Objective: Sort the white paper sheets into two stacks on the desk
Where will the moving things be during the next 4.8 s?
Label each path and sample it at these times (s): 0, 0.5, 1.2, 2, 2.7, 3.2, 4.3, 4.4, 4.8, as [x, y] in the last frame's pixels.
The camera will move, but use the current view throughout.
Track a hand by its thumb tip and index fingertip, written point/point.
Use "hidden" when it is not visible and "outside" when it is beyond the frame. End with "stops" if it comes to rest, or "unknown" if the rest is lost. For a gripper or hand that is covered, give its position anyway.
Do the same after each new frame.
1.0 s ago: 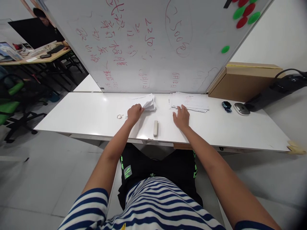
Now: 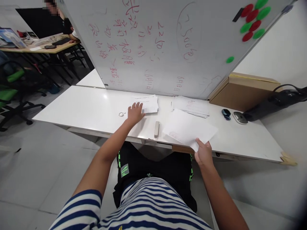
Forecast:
white paper sheet with red stamp: [189, 129] [203, 137] [189, 133] [203, 129] [201, 141] [184, 144] [180, 150] [181, 151] [202, 131]
white paper sheet: [145, 104] [144, 104] [143, 104] [153, 109] [180, 142] [183, 146] [183, 155] [184, 156] [206, 129]
left hand: [145, 113]/[143, 105] [135, 113]/[139, 115] [137, 107]/[139, 108] [153, 116]/[150, 119] [180, 160]/[176, 152] [166, 143]/[166, 150] [170, 149]/[169, 149] [170, 151]/[170, 152] [177, 132]/[180, 130]
right hand: [195, 137]/[198, 134] [206, 142]/[212, 140] [199, 141]/[200, 137] [201, 140]/[206, 140] [211, 148]/[211, 145] [198, 148]/[196, 148] [192, 152]/[191, 151] [191, 153]/[190, 152] [205, 138]/[207, 136]

